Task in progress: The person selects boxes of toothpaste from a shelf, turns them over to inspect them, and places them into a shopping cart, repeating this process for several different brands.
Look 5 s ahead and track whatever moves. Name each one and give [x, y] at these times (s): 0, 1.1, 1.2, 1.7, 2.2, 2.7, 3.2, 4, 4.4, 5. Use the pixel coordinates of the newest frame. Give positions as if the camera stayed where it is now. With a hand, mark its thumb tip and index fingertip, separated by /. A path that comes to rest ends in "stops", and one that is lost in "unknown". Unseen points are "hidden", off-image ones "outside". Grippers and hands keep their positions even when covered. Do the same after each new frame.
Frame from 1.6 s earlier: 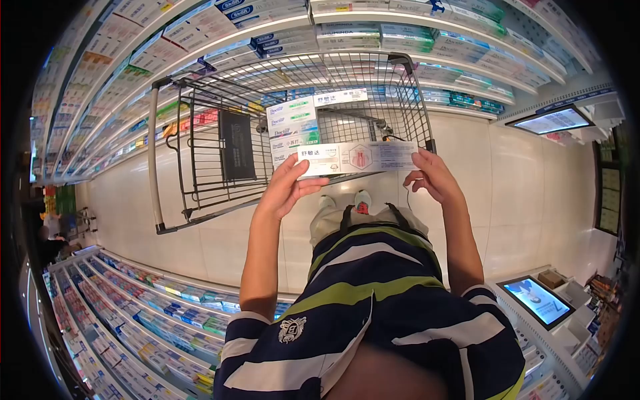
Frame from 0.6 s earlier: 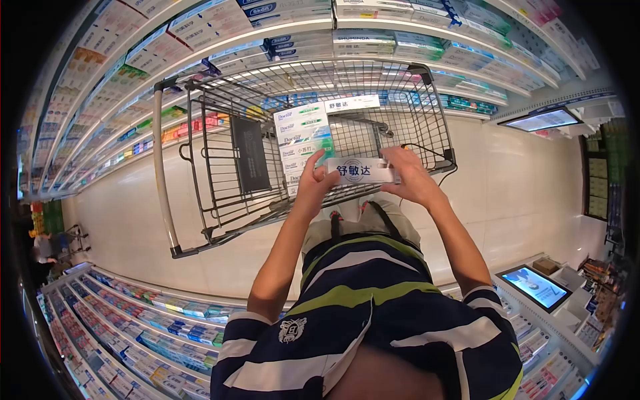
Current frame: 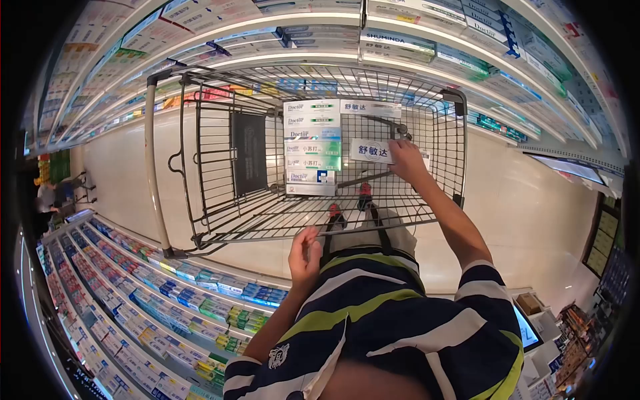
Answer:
white Shuminda toothpaste box: [386, 153] [370, 122] stops
wire shopping cart: [312, 155] [312, 155] [312, 155] [312, 155] [308, 152] [303, 153] [304, 155] [294, 151] [290, 148] [280, 144]
left hand: [316, 244]/[309, 227] [304, 213]/[301, 204] [304, 214]/[301, 204] [304, 216]/[299, 209] [305, 218]/[298, 213] [294, 247]/[289, 228] [255, 241]/[252, 224] [241, 236]/[240, 224] [265, 234]/[264, 218] [291, 222]/[288, 208]
right hand: [391, 165]/[389, 146] [374, 126]/[368, 116] [373, 127]/[367, 118] [372, 155]/[369, 143] [378, 203]/[381, 190] [391, 205]/[394, 203] [391, 208]/[394, 204] [373, 209]/[376, 210] [361, 205]/[363, 204] [373, 43]/[389, 18]

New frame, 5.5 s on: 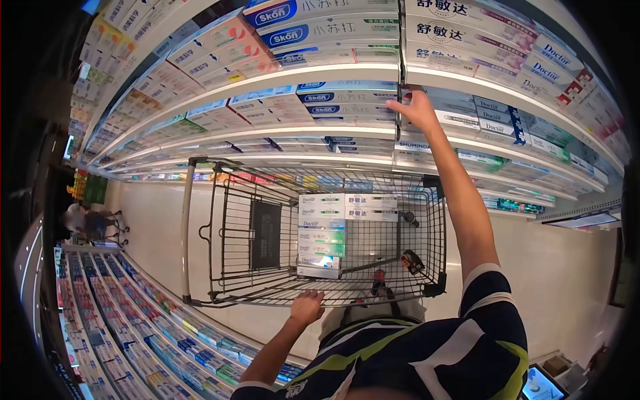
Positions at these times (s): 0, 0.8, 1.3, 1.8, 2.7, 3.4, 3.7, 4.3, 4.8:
blue and silver Skon toothpaste box: [349, 96] [365, 104] [347, 231] [318, 284] [316, 303] [321, 296] [321, 294] [321, 301] [316, 312]
left hand: [322, 308]/[320, 298] [325, 310]/[322, 298] [281, 245]/[295, 236] [268, 270]/[286, 268] [266, 279]/[279, 280] [277, 288]/[288, 283] [275, 286]/[287, 284] [278, 293]/[288, 283] [268, 286]/[282, 287]
right hand: [385, 105]/[401, 91] [395, 126]/[409, 114] [398, 237]/[396, 228] [365, 284]/[375, 271] [375, 297]/[374, 290] [376, 304]/[372, 292] [378, 303]/[372, 289] [376, 308]/[371, 295] [384, 303]/[371, 296]

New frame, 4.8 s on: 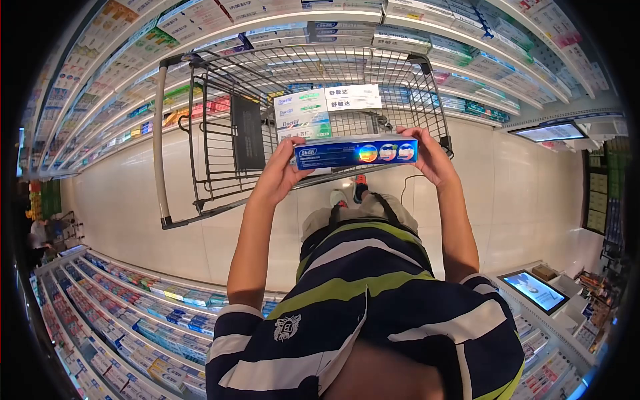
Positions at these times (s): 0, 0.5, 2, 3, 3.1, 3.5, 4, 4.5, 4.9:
blue and silver Skon toothpaste box: [356, 152] [360, 148] [359, 116] stops
blue and silver Skon toothpaste box: [342, 4] [342, 4] [342, 4] [342, 4] [342, 4] [342, 4] outside [356, 0] [371, 70]
left hand: [286, 140]/[302, 141] [322, 153]/[312, 131] [336, 165]/[336, 156] [337, 164]/[337, 157] [337, 166]/[336, 160] [338, 166]/[335, 160] [338, 167]/[334, 163] [337, 168]/[332, 160] [307, 83]/[300, 73]
right hand: [425, 128]/[406, 132] [398, 150]/[403, 123] [363, 116]/[358, 109] [365, 93]/[363, 75] [371, 66]/[371, 48] outside outside [389, 9]/outside [417, 80]/[417, 63]

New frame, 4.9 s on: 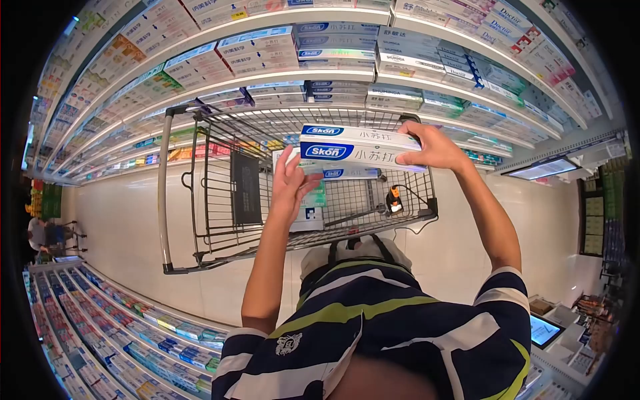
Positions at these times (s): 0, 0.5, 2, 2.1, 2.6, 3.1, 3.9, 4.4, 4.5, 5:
blue and silver Skon toothpaste box: [359, 147] [333, 196] [338, 201] [339, 203] [340, 220] [334, 203] [352, 188] stops
left hand: [298, 165]/[294, 149] [276, 206]/[287, 198] [282, 216]/[296, 210] [280, 214]/[296, 209] [279, 212]/[294, 212] [315, 215]/[307, 200] [318, 226]/[312, 212] [319, 228]/[315, 217] [319, 226]/[316, 216] [321, 228]/[318, 226]
right hand: [400, 162]/[402, 142] [386, 187]/[381, 170] [391, 207]/[384, 186] [391, 210]/[384, 184] [393, 225]/[380, 201] [363, 209]/[352, 190] [362, 186]/[355, 180] [358, 185]/[354, 178] [358, 187]/[355, 180] [355, 215]/[354, 207]

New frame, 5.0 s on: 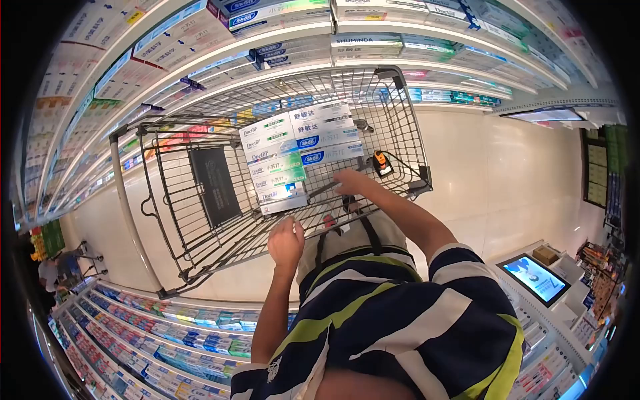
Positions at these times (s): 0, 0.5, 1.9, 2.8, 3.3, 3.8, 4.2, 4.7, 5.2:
wire shopping cart: [277, 173] [278, 179] [276, 169] [276, 171] [280, 172] [282, 171] [281, 172] [280, 174] [264, 177]
left hand: [297, 223]/[293, 220] [310, 231]/[299, 228] [310, 237]/[296, 227] [309, 242]/[298, 236] [310, 243]/[298, 235] [311, 245]/[300, 239] [311, 245]/[300, 240] [311, 246]/[301, 240] [306, 254]/[296, 246]
right hand: [336, 192]/[335, 182] [376, 203]/[380, 196] [392, 221]/[392, 207] [410, 189]/[410, 183] [430, 190]/[429, 187] [433, 195]/[436, 194] [429, 202]/[437, 197] [391, 205]/[394, 196] [375, 200]/[380, 199]

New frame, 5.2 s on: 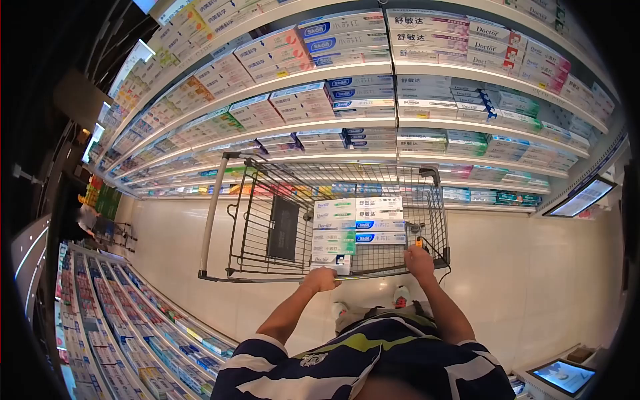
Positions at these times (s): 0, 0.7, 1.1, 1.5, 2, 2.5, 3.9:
wire shopping cart: [328, 223] [287, 230] [274, 227] [267, 220] [261, 215] [253, 214] [250, 214]
left hand: [341, 283]/[334, 277] [305, 283]/[301, 278] [286, 275]/[285, 272] [275, 269]/[272, 265] [265, 263]/[264, 260] [262, 261]/[260, 258] [247, 261]/[250, 250]
right hand: [406, 252]/[411, 253] [369, 254]/[376, 257] [350, 251]/[359, 251] [335, 246]/[342, 247] [322, 241]/[329, 242] [316, 237]/[323, 238] [320, 239]/[325, 238]

